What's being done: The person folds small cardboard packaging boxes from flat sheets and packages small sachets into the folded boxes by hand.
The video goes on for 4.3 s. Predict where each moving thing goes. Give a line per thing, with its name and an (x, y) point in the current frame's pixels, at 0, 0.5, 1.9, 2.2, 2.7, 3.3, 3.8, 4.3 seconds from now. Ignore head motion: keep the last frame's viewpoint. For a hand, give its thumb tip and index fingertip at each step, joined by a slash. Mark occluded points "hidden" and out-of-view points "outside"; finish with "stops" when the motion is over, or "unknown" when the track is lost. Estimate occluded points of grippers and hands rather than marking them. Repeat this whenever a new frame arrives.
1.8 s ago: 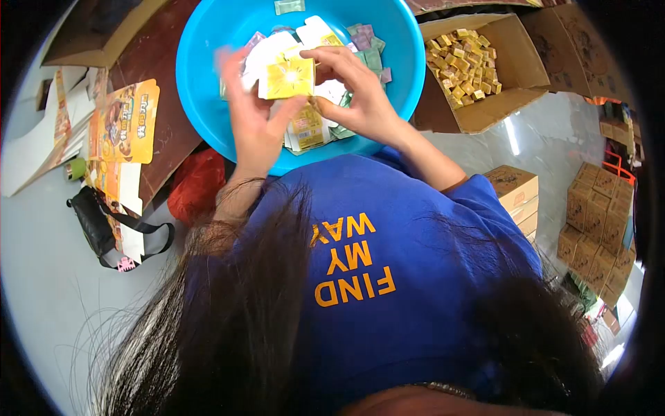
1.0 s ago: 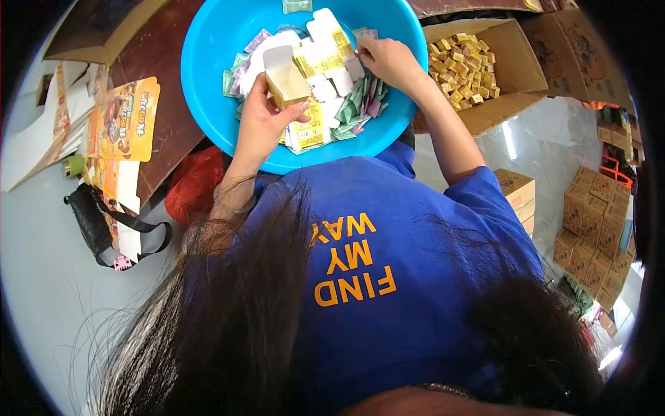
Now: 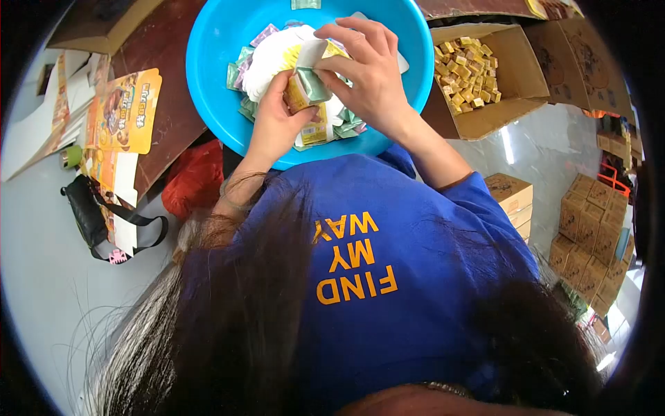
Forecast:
small yellow cardboard box: (306, 87) (303, 94) (288, 83) (288, 81) (287, 86) (474, 19) hidden hidden
small yellow cardboard box: (398, 59) (398, 59) (398, 59) (398, 59) (398, 59) (398, 59) (370, 33) (305, 76)
left hand: (315, 112)/(306, 73) (322, 112)/(312, 70) (284, 93)/(295, 57) (283, 88)/(296, 57) (290, 94)/(293, 57) (290, 89)/(299, 61) outside (328, 98)/(318, 63)
right hand: (325, 72)/(320, 70) (322, 78)/(315, 76) (300, 104)/(290, 82) (307, 98)/(298, 83) (313, 99)/(305, 63) (462, 29)/outside (383, 43)/(385, 21) (337, 68)/(332, 48)

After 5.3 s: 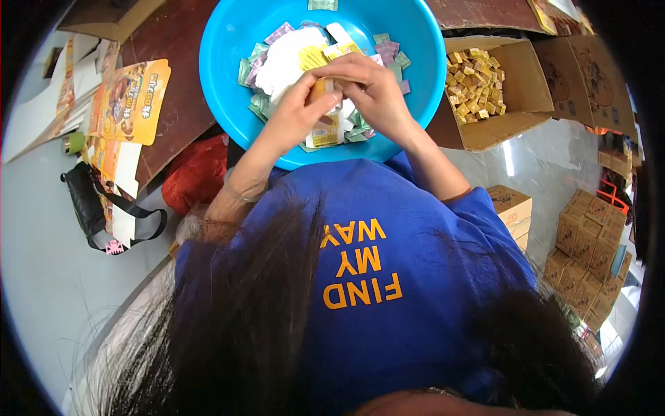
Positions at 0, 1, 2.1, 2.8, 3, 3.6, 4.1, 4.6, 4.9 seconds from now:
small yellow cardboard box: (324, 92) (325, 82) (318, 89) (321, 98) (317, 91) (308, 93) (298, 86) (305, 94) (317, 100)
left hand: (334, 103)/(325, 69) (325, 104)/(328, 75) (327, 103)/(317, 69) (328, 110)/(324, 68) (327, 107)/(324, 61) (313, 99)/(315, 72) (298, 89)/(303, 57) (302, 97)/(311, 71) (307, 99)/(321, 77)
right hand: (339, 89)/(321, 73) (337, 106)/(328, 81) (333, 81)/(335, 82) (337, 82)/(328, 61) (328, 92)/(313, 72) (320, 102)/(306, 85) (313, 91)/(301, 73) (322, 100)/(306, 93) (322, 111)/(313, 97)

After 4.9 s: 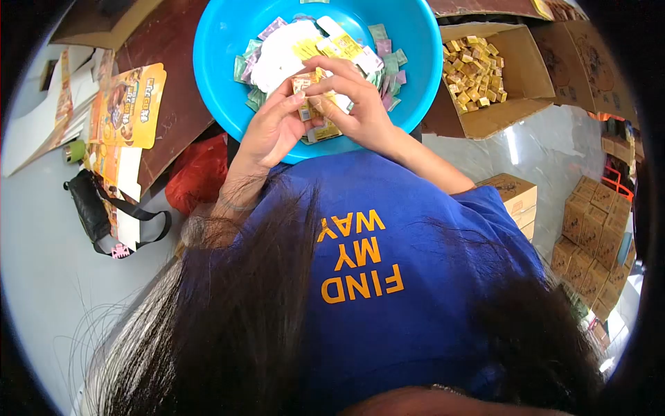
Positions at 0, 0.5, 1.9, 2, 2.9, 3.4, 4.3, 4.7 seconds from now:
small yellow cardboard box: (340, 46) (340, 46) (327, 80) (320, 75) (312, 78) (308, 75) (303, 65) (307, 79)
left hand: (299, 94)/(313, 71) (303, 78)/(309, 55) (333, 96)/(315, 54) (326, 82)/(327, 60) (304, 70)/(315, 51) (291, 77)/(307, 57) (314, 92)/(301, 56) (315, 99)/(307, 60)
right hand: (314, 104)/(304, 91) (359, 45)/(369, 25) (336, 75)/(323, 64) (333, 74)/(317, 63) (312, 86)/(302, 64) (320, 87)/(307, 73) (379, 50)/(379, 41) (323, 60)/(325, 57)

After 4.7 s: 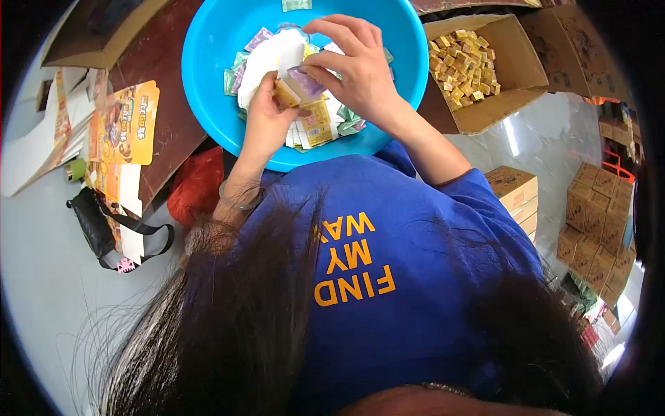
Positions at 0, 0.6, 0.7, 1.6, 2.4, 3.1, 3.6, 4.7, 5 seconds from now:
small yellow cardboard box: (292, 90) (290, 85) (296, 87) (282, 93) (413, 27) hidden hidden hidden hidden
small yellow cardboard box: (316, 123) (316, 123) (316, 123) (316, 123) (316, 123) (310, 86) (291, 94) (309, 114) (300, 101)
purple sachet: (306, 82) (292, 87) (296, 88) hidden hidden hidden hidden hidden hidden
left hand: (304, 108)/(292, 70) (299, 108)/(288, 68) (300, 108)/(292, 68) (274, 88)/(286, 65) (286, 100)/(283, 69) (296, 100)/(288, 78) (318, 121)/(318, 86) (336, 135)/(308, 69) (304, 101)/(276, 56)
right hand: (306, 70)/(308, 67) (312, 78)/(304, 70) (314, 81)/(304, 71) (295, 102)/(273, 88) (399, 41)/(416, 5) (317, 103)/(319, 95) (330, 85)/(324, 82) (324, 97)/(317, 98) (324, 85)/(310, 76)

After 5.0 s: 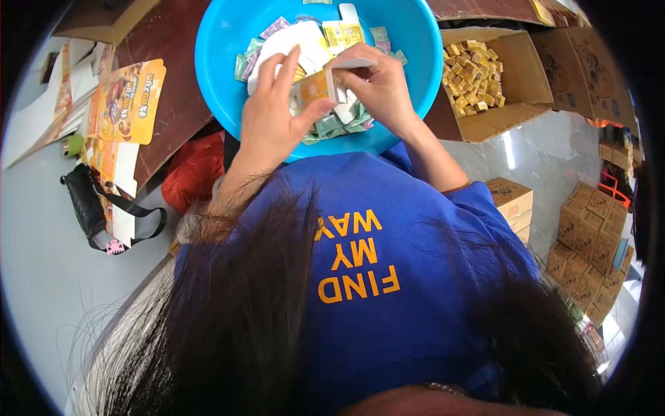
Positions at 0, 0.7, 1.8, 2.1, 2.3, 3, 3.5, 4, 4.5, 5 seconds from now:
small yellow cardboard box: (318, 89) (309, 87) (317, 74) (315, 69) (299, 74) (319, 81) (316, 81) (313, 79) (310, 95) (318, 106)
green sachet: hidden hidden hidden hidden hidden (332, 78) hidden hidden hidden (312, 113)
left hand: (318, 92)/(297, 43) (298, 84)/(315, 64) (318, 96)/(300, 49) (321, 93)/(298, 52) (311, 95)/(301, 67) (320, 106)/(312, 66) (322, 95)/(310, 66) (312, 86)/(302, 47) (316, 102)/(311, 67) (314, 106)/(327, 84)
right hand: (340, 78)/(327, 67) (323, 95)/(307, 74) (326, 98)/(321, 54) (316, 113)/(319, 67) (364, 56)/(366, 30) (332, 57)/(333, 56) (324, 85)/(321, 79) (325, 84)/(314, 74) (312, 94)/(301, 83) (319, 99)/(303, 90)

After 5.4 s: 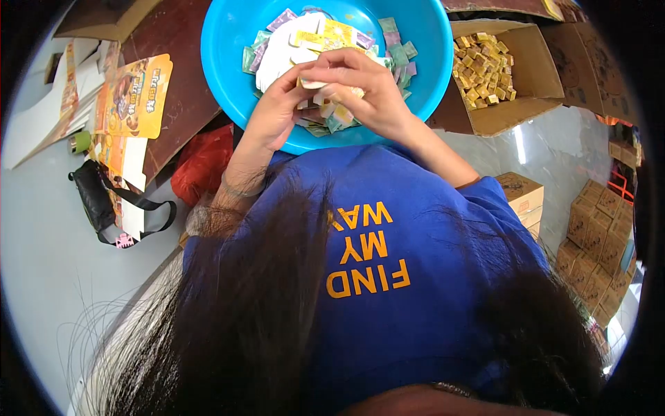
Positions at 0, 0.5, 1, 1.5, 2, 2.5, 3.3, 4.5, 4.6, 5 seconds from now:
small yellow cardboard box: (314, 85) (308, 82) (310, 77) (499, 28) hidden hidden hidden hidden hidden hidden
small yellow cardboard box: hidden hidden hidden (347, 77) (345, 78) (320, 76) (338, 85) (323, 81) (321, 81) (322, 69)
left hand: (312, 83)/(320, 70) (294, 82)/(313, 58) (301, 81)/(313, 52) (309, 78)/(313, 51) (302, 74)/(303, 50) (328, 85)/(328, 62) (343, 97)/(329, 38) (335, 95)/(324, 56) (335, 96)/(319, 56) (344, 86)/(324, 47)
right hand: (321, 94)/(306, 78) (323, 93)/(305, 78) (326, 88)/(316, 77) (492, 31)/(519, 18) (360, 89)/(345, 70) (344, 65)/(339, 54) (342, 76)/(334, 70) (336, 78)/(320, 62) (336, 76)/(322, 61) (330, 79)/(319, 64)

